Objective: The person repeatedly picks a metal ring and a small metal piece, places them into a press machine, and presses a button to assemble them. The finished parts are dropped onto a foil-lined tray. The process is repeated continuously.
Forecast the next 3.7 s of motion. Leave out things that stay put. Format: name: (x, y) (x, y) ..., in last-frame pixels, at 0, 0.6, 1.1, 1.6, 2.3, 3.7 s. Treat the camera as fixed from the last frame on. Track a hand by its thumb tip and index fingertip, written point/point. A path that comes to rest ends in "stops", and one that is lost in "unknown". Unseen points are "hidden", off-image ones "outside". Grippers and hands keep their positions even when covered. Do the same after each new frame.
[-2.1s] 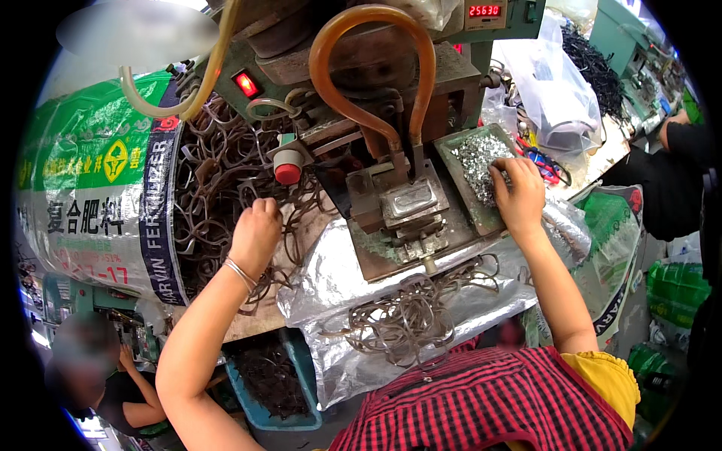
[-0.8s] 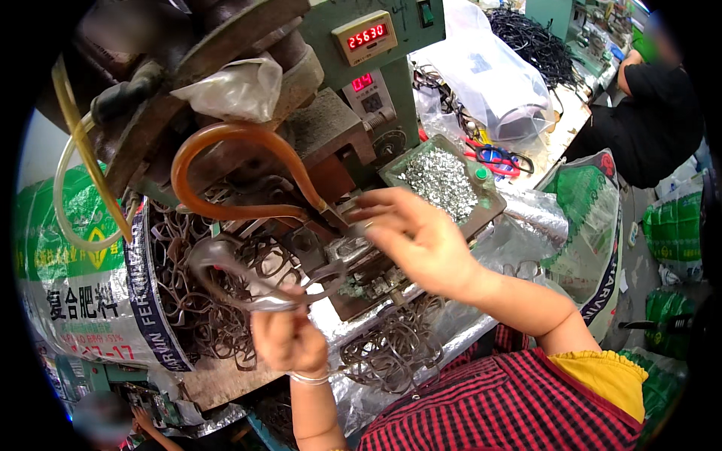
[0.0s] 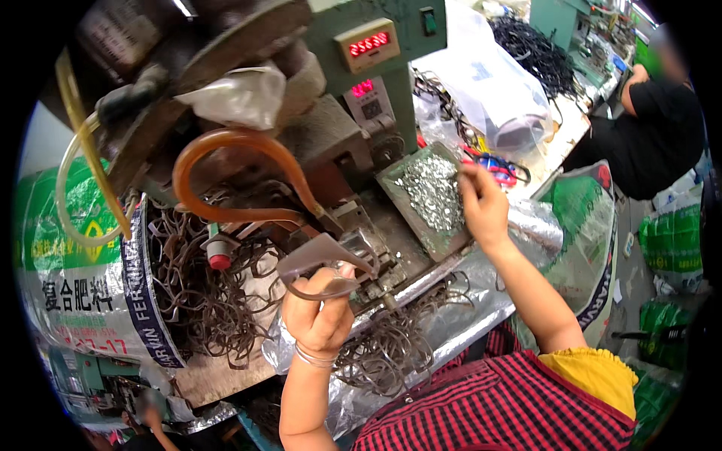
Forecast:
brown plastic eyeglass frame: (325, 268) (366, 250) (366, 250) (352, 245) hidden hidden
brown plastic eyeglass frame: hidden hidden hidden (279, 306) (305, 254) (211, 329)
left hand: (337, 284)/(351, 277) (223, 338)/(217, 327) (285, 291)/(277, 282) (281, 309)/(259, 299) (318, 286)/(321, 273) unknown
right hand: (461, 181)/(460, 176) (461, 190)/(460, 182) (482, 190)/(479, 176) (380, 224)/(381, 195) (415, 222)/(411, 198) (693, 296)/(691, 276)

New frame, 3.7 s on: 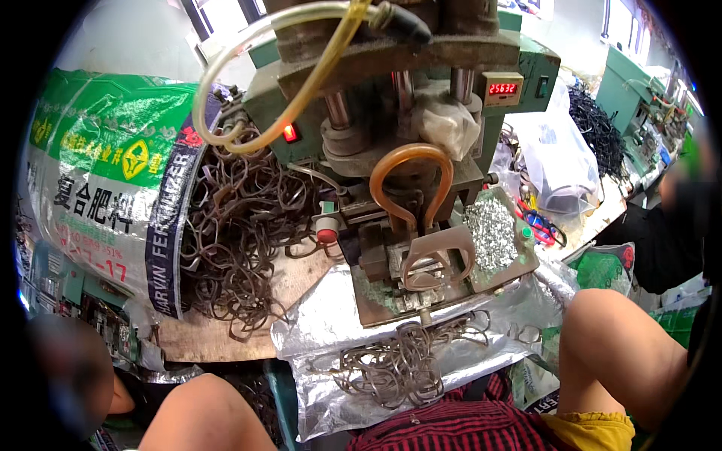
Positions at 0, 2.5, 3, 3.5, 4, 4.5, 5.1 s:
brown plastic eyeglass frame: hidden hidden hidden hidden (215, 247) (283, 251) (284, 205)

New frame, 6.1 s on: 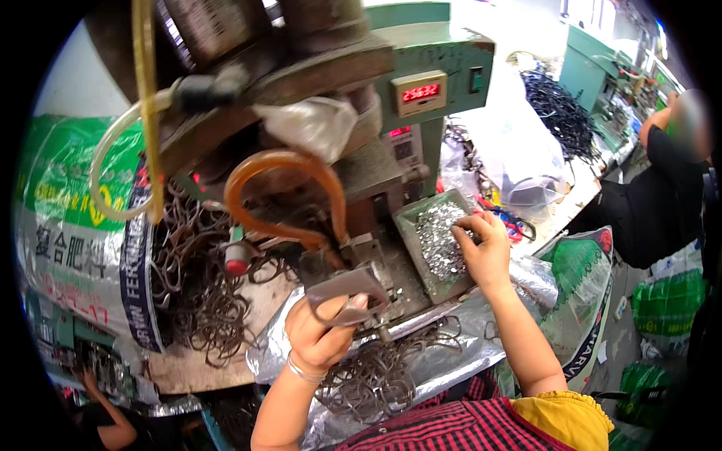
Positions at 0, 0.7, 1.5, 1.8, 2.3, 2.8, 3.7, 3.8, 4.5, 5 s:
brown plastic eyeglass frame: hidden hidden (250, 290) (221, 301) (305, 294) (354, 287) (409, 268) (409, 268) (385, 282) hidden
brown plastic eyeglass frame: hidden hidden hidden hidden hidden hidden hidden hidden (272, 293) (229, 289)
left hand: (352, 308)/(358, 309) (196, 345)/(192, 339) (243, 302)/(245, 291) (231, 316)/(217, 299) (317, 322)/(326, 308) (343, 305)/(359, 303) (214, 320)/(209, 318) (211, 309)/(207, 307) (252, 295)/(252, 283) (232, 302)/(233, 290)
right hand: (457, 232)/(461, 227) (455, 239)/(457, 230) (412, 263)/(405, 252) (372, 263)/(379, 223) (416, 272)/(409, 242) (463, 225)/(466, 223) (440, 229)/(438, 222) (461, 233)/(459, 226) (377, 266)/(382, 238) (361, 280)/(367, 239)

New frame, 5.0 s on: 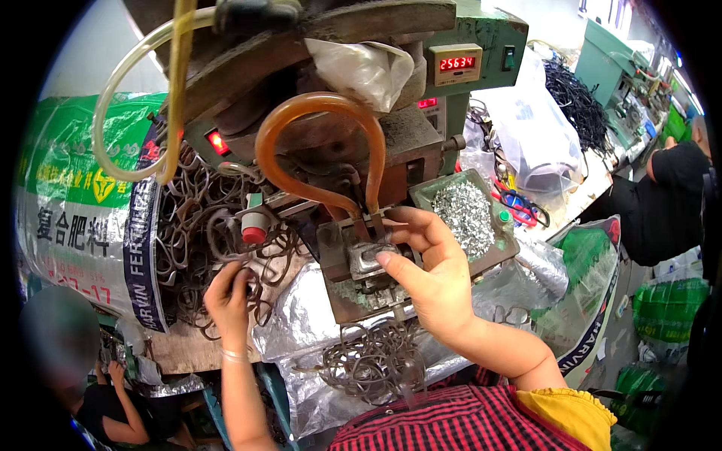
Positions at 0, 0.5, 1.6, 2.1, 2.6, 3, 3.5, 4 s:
brown plastic eyeglass frame: (239, 262) (256, 244) (344, 255) (371, 246) (405, 263) (405, 263) (405, 263) (377, 271)
brown plastic eyeglass frame: hidden hidden hidden hidden hidden hidden (241, 274) (236, 255)
left hand: (241, 276)/(243, 263) (253, 251)/(247, 231) (348, 292)/(363, 277) (366, 276)/(381, 268) (278, 305)/(272, 297) (288, 250)/(289, 246) (251, 282)/(249, 274) (252, 285)/(241, 271)
right hand: (385, 253)/(392, 210) (468, 215)/(471, 212) (468, 252)/(475, 232) (468, 214)/(475, 209) (477, 210)/(481, 205) (464, 217)/(464, 210) (489, 258)/(487, 250) (392, 238)/(400, 208)

